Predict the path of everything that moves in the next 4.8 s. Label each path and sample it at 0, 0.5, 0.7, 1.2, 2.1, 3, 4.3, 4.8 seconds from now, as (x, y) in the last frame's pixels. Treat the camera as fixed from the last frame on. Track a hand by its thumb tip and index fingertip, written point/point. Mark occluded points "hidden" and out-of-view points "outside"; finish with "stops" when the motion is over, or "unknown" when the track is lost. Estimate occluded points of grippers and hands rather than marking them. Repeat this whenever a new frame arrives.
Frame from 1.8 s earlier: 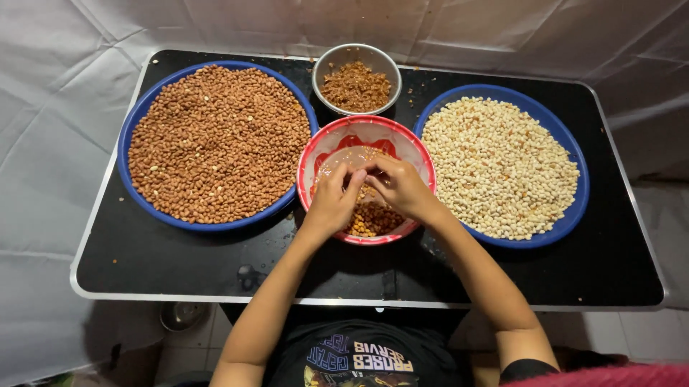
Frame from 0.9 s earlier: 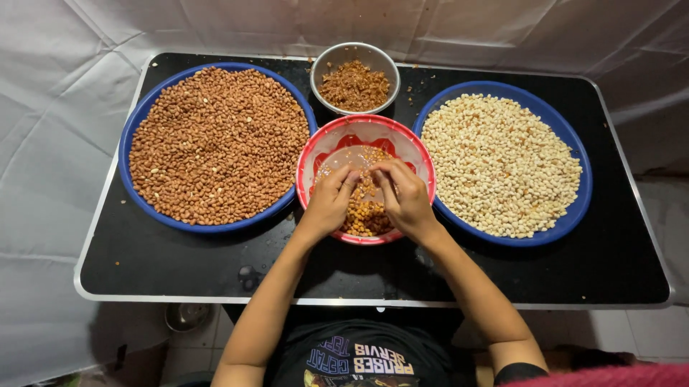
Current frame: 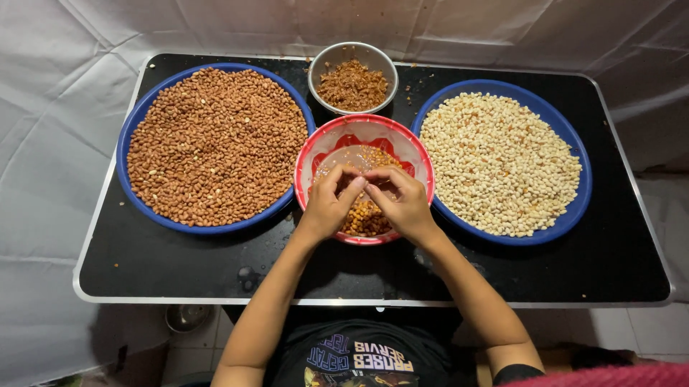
left hand: (363, 178)/(362, 176) (360, 175)/(364, 178) (360, 176)/(360, 180) (360, 177)/(359, 184) (322, 156)/(332, 169) (349, 59)/(341, 24) (361, 111)/(367, 89) (351, 211)/(355, 182)
right hand: (367, 185)/(366, 173) (362, 188)/(365, 173) (362, 187)/(362, 174) (364, 187)/(363, 178) (342, 215)/(348, 208) (425, 44)/(428, 27) (389, 80)/(383, 75) (363, 233)/(371, 202)

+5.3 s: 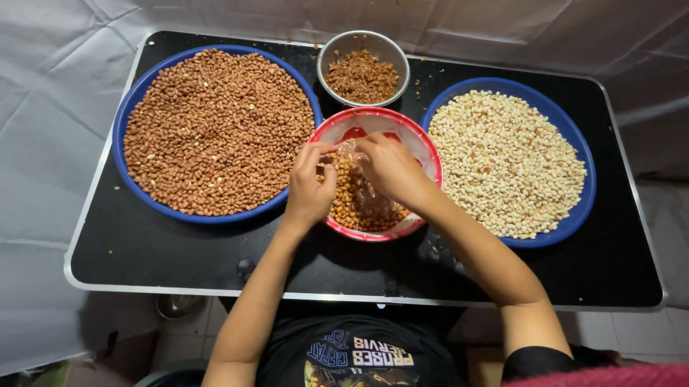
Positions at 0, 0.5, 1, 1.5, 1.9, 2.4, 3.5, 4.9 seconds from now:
soaked peanut: hidden hidden hidden hidden hidden (404, 97) (406, 103) (418, 101)
left hand: (327, 166)/(337, 151) (329, 168)/(343, 155) (346, 152)/(356, 145) (365, 130)/(369, 130) (398, 105)/(397, 110) (405, 102)/(405, 105) (402, 103)/(395, 115) (418, 103)/(428, 94)
right hand: (362, 166)/(354, 153) (354, 191)/(345, 180) (359, 186)/(350, 176) (356, 166)/(356, 156) (392, 108)/(393, 98) (411, 95)/(406, 93) (409, 103)/(406, 89) (419, 108)/(409, 97)

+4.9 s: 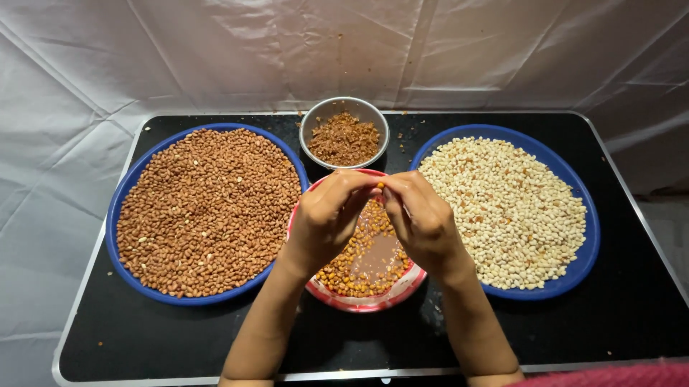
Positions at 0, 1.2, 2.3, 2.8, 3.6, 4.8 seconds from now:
soaked peanut: (380, 185) (384, 185) (391, 196) (373, 183) hidden hidden
left hand: (380, 188)/(387, 181) (383, 191)/(386, 183) (390, 196)/(395, 188) (367, 188)/(375, 181) (303, 181)/(303, 168) (368, 202)/(371, 191)
right hand: (384, 189)/(373, 179) (388, 187)/(379, 180) (405, 192)/(392, 200) (414, 193)/(408, 210) (379, 150)/(389, 162) (367, 198)/(366, 191)

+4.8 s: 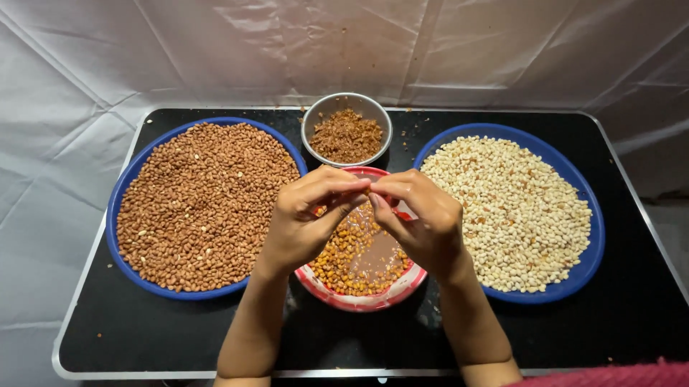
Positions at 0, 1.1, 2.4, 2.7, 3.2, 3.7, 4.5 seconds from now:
soaked peanut: (368, 190) (380, 198) (381, 192) (379, 193) (381, 190) stops
left hand: (367, 200)/(370, 188) (376, 202)/(382, 186) (373, 197)/(380, 178) (378, 198)/(380, 179) (378, 198)/(379, 181) stops
right hand: (366, 195)/(365, 188) (384, 194)/(385, 200) (394, 193)/(391, 192) (382, 197)/(384, 186) (384, 194)/(383, 183) (390, 188)/(385, 183) (397, 189)/(391, 188)

